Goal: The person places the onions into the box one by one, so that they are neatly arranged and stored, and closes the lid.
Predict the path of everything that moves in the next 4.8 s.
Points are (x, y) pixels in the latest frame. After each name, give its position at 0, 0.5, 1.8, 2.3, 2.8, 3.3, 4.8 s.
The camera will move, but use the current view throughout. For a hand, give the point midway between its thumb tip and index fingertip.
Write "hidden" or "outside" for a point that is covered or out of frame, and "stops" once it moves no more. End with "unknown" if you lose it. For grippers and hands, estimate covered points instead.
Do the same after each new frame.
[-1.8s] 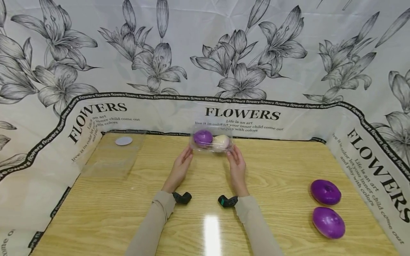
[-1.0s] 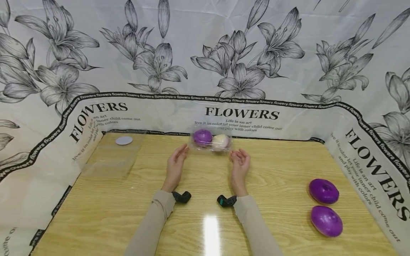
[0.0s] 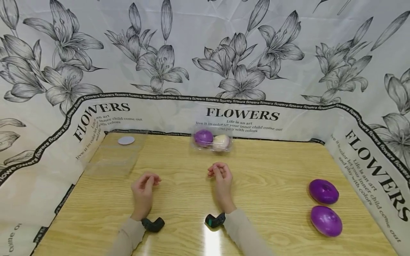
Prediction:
clear plastic clamshell box with oval label: (118, 155) (118, 155) (117, 156) (117, 159) (115, 168) (124, 179) (199, 196)
left hand: (162, 174) (98, 184) (92, 162) (88, 165) (90, 174) (102, 180) (183, 208)
right hand: (219, 165) (192, 172) (143, 174) (142, 176) (141, 184) (152, 191) (231, 206)

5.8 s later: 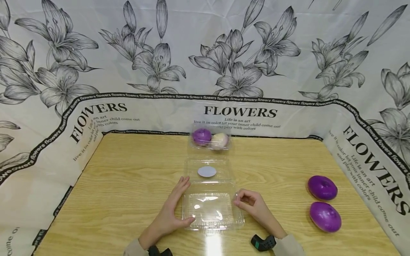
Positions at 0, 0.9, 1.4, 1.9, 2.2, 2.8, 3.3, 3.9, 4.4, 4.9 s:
dark purple onion: (322, 188) (322, 188) (322, 188) (322, 187) (321, 187) (318, 180) (304, 169) (279, 161) (249, 160) (216, 170)
right hand: (242, 201) (285, 175) (336, 162) (328, 177) (325, 180) (322, 174) (306, 162) (281, 156) (251, 156) (218, 168)

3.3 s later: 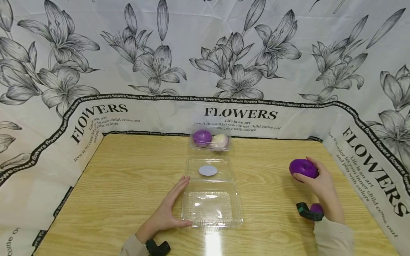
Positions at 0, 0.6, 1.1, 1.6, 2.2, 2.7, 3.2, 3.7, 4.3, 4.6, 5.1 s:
dark purple onion: (304, 170) (278, 162) (249, 161) (216, 171) (199, 196) (199, 200) stops
right hand: (306, 163) (280, 157) (251, 157) (218, 169) (203, 192) (202, 197) (203, 197) (218, 185) (283, 175) (321, 181) (332, 204)

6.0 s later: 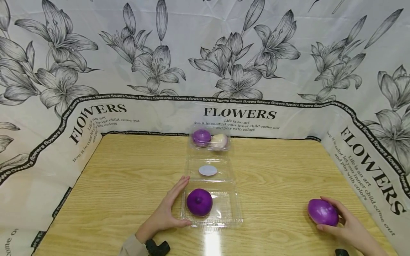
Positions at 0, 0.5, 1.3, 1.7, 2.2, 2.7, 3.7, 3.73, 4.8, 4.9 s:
light purple onion: (323, 213) (317, 201) (289, 176) (272, 171) (256, 174) (237, 186) (223, 204) stops
right hand: (324, 208) (317, 196) (293, 175) (275, 170) (259, 172) (240, 185) (225, 204) (225, 204) (241, 174) (243, 171)

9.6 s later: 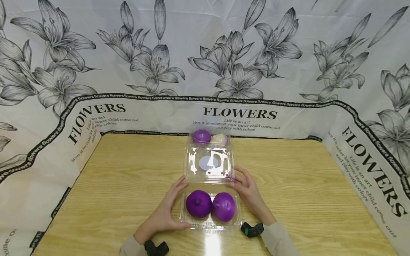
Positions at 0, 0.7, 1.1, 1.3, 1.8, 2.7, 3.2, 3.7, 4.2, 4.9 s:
clear plastic clamshell box with oval label: (210, 188) (210, 179) (209, 180) (210, 182) (210, 192) (210, 192) (210, 193) (210, 190) (208, 182) (208, 181)
dark purple onion: (199, 203) (199, 195) (198, 195) (198, 195) (198, 195) (199, 193) (198, 193) (198, 190) (197, 182) (197, 181)
light purple onion: (223, 207) (222, 198) (222, 198) (222, 197) (222, 197) (223, 195) (222, 195) (222, 192) (220, 184) (219, 182)
left hand: (196, 203) (196, 194) (196, 194) (195, 193) (192, 190) (195, 192) (194, 191) (192, 188) (191, 197) (194, 197)
right hand: (238, 175) (238, 168) (238, 169) (238, 170) (239, 174) (243, 179) (243, 189) (244, 187) (241, 191) (236, 195)

